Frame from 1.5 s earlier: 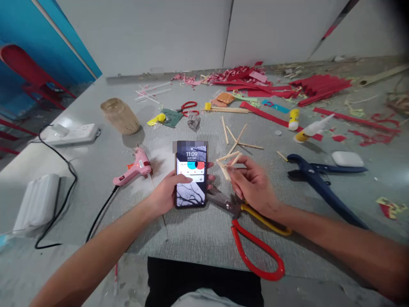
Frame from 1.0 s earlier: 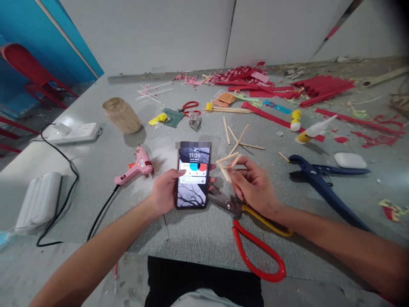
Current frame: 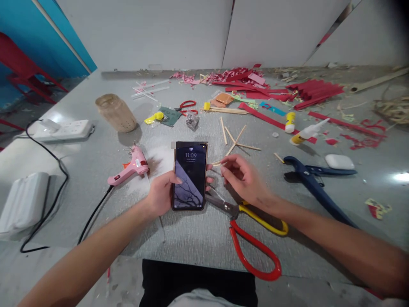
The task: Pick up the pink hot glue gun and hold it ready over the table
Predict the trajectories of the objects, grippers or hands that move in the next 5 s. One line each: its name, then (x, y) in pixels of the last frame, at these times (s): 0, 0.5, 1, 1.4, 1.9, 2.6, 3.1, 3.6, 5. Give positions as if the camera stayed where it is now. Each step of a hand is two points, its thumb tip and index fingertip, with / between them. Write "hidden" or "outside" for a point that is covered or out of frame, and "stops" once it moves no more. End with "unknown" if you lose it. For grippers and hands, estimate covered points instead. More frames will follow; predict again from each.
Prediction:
right hand: (220, 168)/(221, 165) (219, 198)/(211, 197) (210, 210)/(197, 202) (208, 209)/(198, 201) (211, 210)/(205, 208) (210, 209)/(205, 207) (208, 208)/(202, 196) (208, 210)/(211, 206) (208, 207)/(206, 199)

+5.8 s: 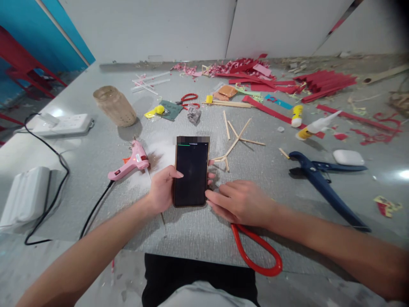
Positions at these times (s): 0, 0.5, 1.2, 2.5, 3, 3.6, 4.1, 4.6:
black smartphone: (191, 173) (191, 173) (191, 173) (191, 174) (191, 174) (191, 174) (196, 181) (196, 182)
left hand: (181, 174)/(209, 163) (181, 174)/(209, 162) (181, 174)/(209, 162) (181, 174)/(209, 163) (182, 174)/(209, 163) (183, 175)/(209, 163) (188, 184)/(208, 171) (186, 184)/(206, 174)
right hand: (213, 201)/(210, 197) (214, 200)/(210, 198) (213, 201)/(209, 197) (214, 199)/(210, 197) (214, 200)/(210, 197) (214, 200)/(208, 196) (217, 186)/(219, 159) (216, 187)/(218, 158)

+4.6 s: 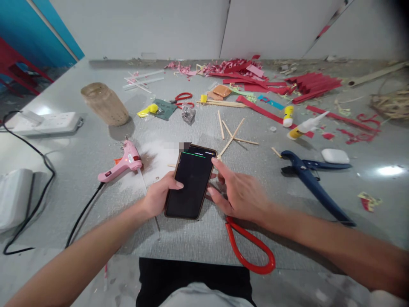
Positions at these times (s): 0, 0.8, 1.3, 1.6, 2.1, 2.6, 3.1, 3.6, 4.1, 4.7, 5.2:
left hand: (180, 185)/(200, 174) (177, 177)/(200, 162) (186, 191)/(206, 169) (186, 189)/(206, 170) (180, 176)/(203, 164) (177, 173)/(199, 161) (179, 174)/(200, 161) (178, 174)/(200, 160) (179, 175)/(200, 160) (180, 175)/(201, 162) (180, 175)/(202, 163)
right hand: (211, 187)/(213, 158) (210, 195)/(203, 180) (200, 222)/(185, 199) (202, 222)/(185, 202) (207, 217)/(192, 212) (207, 219)/(194, 213) (205, 220)/(193, 211) (207, 217)/(194, 210) (207, 217)/(193, 210) stops

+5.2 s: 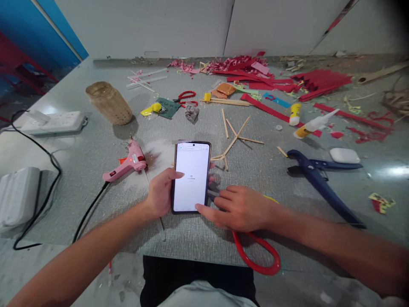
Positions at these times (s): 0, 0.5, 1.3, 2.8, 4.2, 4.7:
black smartphone: (191, 177) (191, 177) (191, 178) (191, 178) (179, 230) (179, 230)
left hand: (184, 174)/(207, 162) (184, 175)/(206, 161) (184, 174)/(206, 161) (183, 174)/(205, 162) (111, 260)/(113, 224) (164, 267)/(154, 248)
right hand: (212, 215)/(198, 206) (211, 214)/(198, 207) (212, 213)/(198, 207) (211, 214)/(198, 207) (213, 207)/(207, 200) (341, 140)/(352, 130)

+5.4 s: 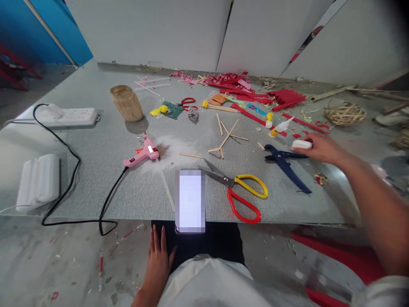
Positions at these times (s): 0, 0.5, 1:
white earbud case: (302, 145) (231, 284) (222, 269)
left hand: (172, 244)/(163, 228) outside/(238, 271) (236, 289)/(233, 284)
right hand: (295, 144)/(300, 142) (241, 296)/(227, 269) (237, 272)/(226, 252)

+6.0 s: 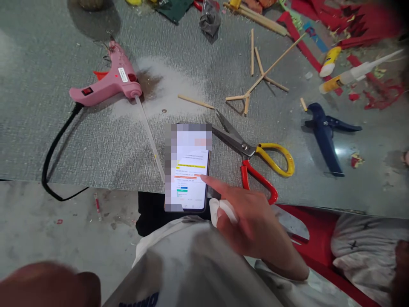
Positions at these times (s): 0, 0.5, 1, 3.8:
white earbud case: (222, 212) (221, 211) (221, 226) (349, 134)
right hand: (219, 210)/(203, 178) (220, 212)/(203, 176) (223, 229)/(213, 192) (346, 131)/(355, 122)

